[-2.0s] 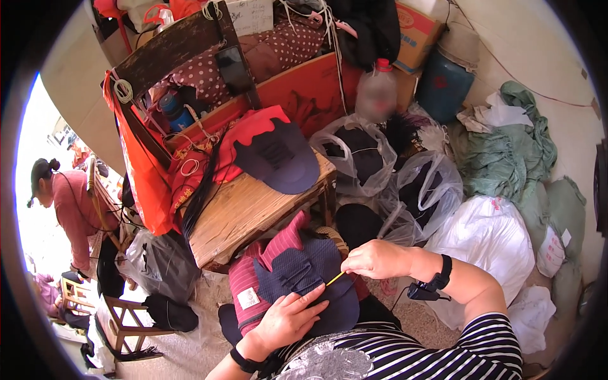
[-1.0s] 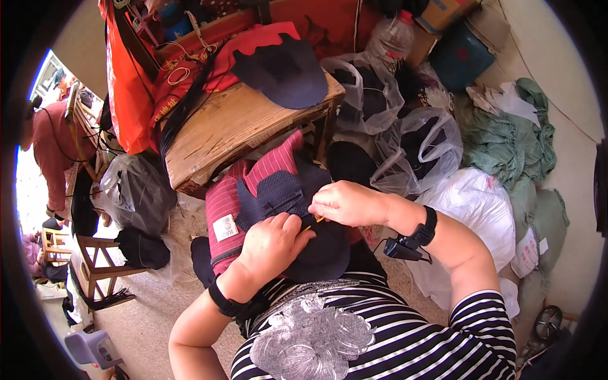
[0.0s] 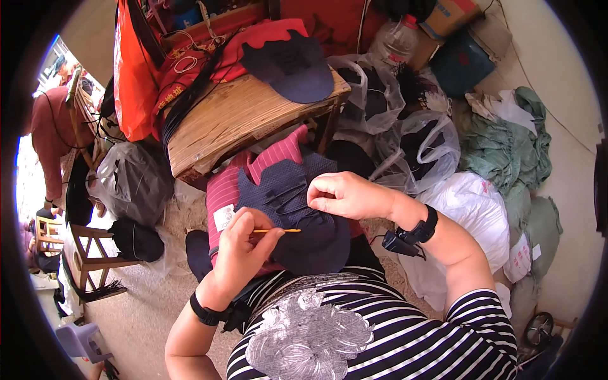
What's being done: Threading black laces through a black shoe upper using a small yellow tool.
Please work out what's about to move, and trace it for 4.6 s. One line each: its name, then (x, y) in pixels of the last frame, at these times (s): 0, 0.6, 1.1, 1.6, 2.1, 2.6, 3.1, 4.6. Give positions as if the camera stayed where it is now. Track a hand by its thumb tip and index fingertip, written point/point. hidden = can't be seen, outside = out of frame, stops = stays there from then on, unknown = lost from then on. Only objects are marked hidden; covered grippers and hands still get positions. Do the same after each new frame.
yellow lacing tool: (279, 231) (268, 222) (243, 221) (211, 219) (202, 224) (235, 219) (278, 222) (275, 221)
black lace: (293, 203) (300, 212) (292, 211) (287, 219) (290, 212) (293, 211) (294, 211) (299, 206)
left hand: (275, 233)/(267, 232) (255, 207)/(269, 215) (254, 226)/(253, 212) (222, 223)/(223, 214) (209, 228)/(212, 217) (245, 238)/(247, 224) (262, 237)/(267, 225) (257, 234)/(263, 224)
right hand: (315, 204)/(314, 203) (340, 231)/(338, 227) (327, 231)/(329, 224) (328, 221)/(328, 214) (329, 218)/(325, 212) (327, 221)/(318, 212) (323, 216)/(317, 212) (310, 225)/(307, 203)

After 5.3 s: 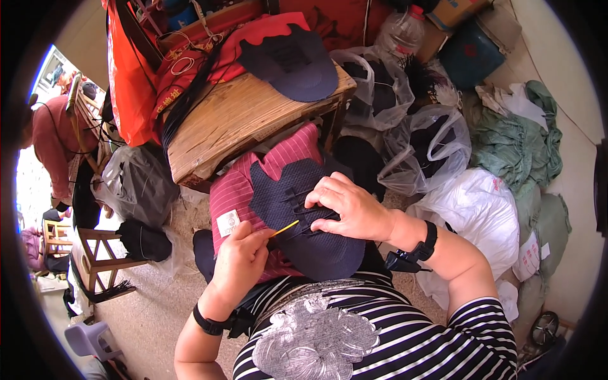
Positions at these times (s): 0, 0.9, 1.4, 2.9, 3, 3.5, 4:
yellow lacing tool: (283, 229) (297, 219) (309, 215) (317, 204) (318, 203) (318, 205) (326, 189)
left hand: (262, 243)/(271, 233) (280, 233)/(280, 227) (295, 226)/(289, 223) (292, 225)/(287, 224) (292, 225)/(288, 223) stops
right hand: (315, 227)/(311, 207) (321, 220)/(315, 205) (319, 213)/(317, 209) (318, 202)/(317, 205) (320, 197)/(319, 202) (317, 205)/(318, 208) (327, 185)/(322, 187)

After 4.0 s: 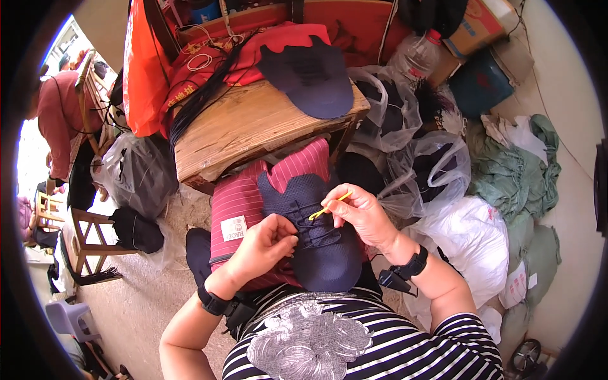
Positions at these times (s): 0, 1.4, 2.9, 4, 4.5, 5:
yellow lacing tool: (330, 206) (341, 186) (336, 207) (323, 210) (324, 208) (314, 210)
black lace: (312, 228) (323, 217) (322, 226) stops
left hand: (293, 239)/(292, 232) (284, 231)/(296, 209) unknown
right hand: (332, 202)/(327, 203) (345, 202)/(346, 193) (352, 221)/(352, 216) (345, 213)/(341, 204) (341, 212)/(340, 205) (332, 213)/(333, 206)

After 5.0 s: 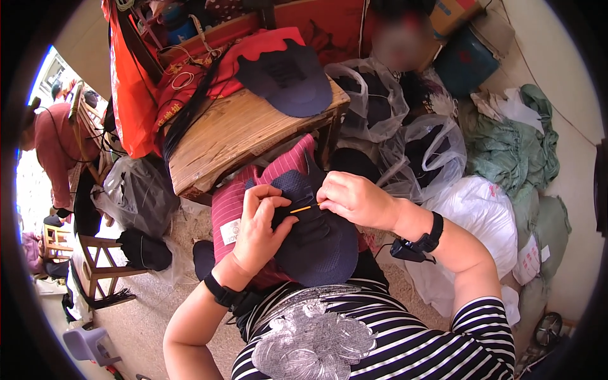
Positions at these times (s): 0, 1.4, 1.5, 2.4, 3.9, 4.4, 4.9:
yellow lacing tool: (306, 208) (294, 228) (294, 228) (283, 231) (268, 218) (281, 223) (268, 210)
black lace: (310, 226) (304, 222) (304, 222) (297, 224) hidden hidden (299, 231)
left hand: (293, 221)/(286, 203) (291, 245)/(275, 245) (291, 245)/(276, 246) (282, 252)/(264, 253) (277, 220)/(277, 213) (286, 224)/(283, 215) (281, 215)/(281, 212)
right hand: (325, 208)/(325, 201) (306, 198)/(314, 200) (306, 198)/(314, 200) (308, 196)/(307, 191) (290, 216)/(278, 210) (294, 219)/(289, 211) (295, 220)/(290, 210)

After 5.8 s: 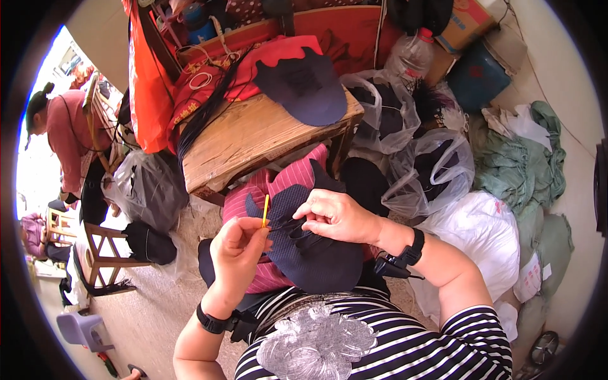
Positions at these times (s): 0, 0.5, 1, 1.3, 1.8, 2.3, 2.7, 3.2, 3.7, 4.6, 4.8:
dark knit shoe upper: (308, 234) (304, 236) (304, 237) (305, 237) (306, 237) (307, 236) (312, 238) (314, 237) (317, 237) (324, 235) (318, 232)
yellow lacing tool: (265, 211) (277, 242) (274, 245) (273, 242) (271, 240) (278, 230) (289, 225) (298, 222) (298, 223) (330, 217) (358, 197)
black lace: (300, 232) (300, 239) (301, 241) (301, 241) (302, 241) (303, 238) (307, 241) (315, 236) (318, 240) (322, 230) (319, 228)
left hand: (263, 230)/(262, 221) (268, 261)/(268, 256) (262, 264)/(263, 258) (258, 259)/(261, 255) (253, 255)/(256, 251) (265, 241)/(269, 236) (277, 235)/(278, 228) (280, 225)/(281, 216) (300, 228)/(287, 210) (313, 227)/(286, 214) (305, 226)/(280, 212)
right hand: (307, 229)/(302, 222) (306, 233)/(292, 222) (308, 233)/(293, 223) (307, 233)/(294, 222) (306, 234)/(292, 222) (303, 228)/(295, 220) (299, 222)/(301, 217) (313, 220)/(314, 215) (310, 226)/(325, 218) (345, 225)/(363, 215) (370, 205)/(385, 206)

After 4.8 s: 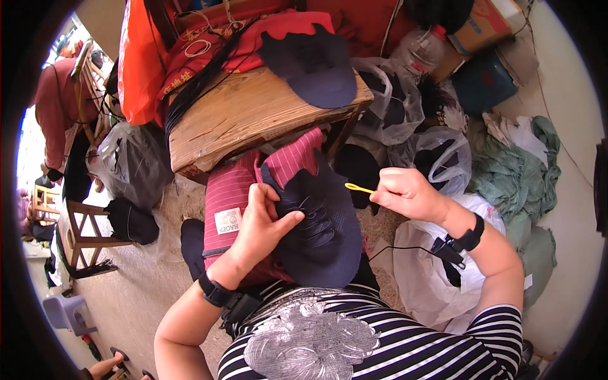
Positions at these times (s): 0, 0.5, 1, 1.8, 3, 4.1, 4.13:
yellow lacing tool: (361, 189) (340, 173) (332, 170) (322, 186) (349, 185) (346, 205) (345, 207)
black lace: (315, 218) (314, 216) (309, 208) (314, 211) stops
left hand: (300, 214)/(274, 198) (271, 200)/(259, 176) (263, 199)/(250, 174) (290, 217)/(281, 183) (288, 221)/(284, 199) (282, 233)/(278, 228) (285, 234)/(282, 228)
right hand: (374, 200)/(388, 202) (356, 180)/(350, 191) (342, 177)/(340, 190) (329, 195)/(330, 186) (339, 210)/(344, 196) (338, 224)/(340, 216) (336, 227)/(338, 218)

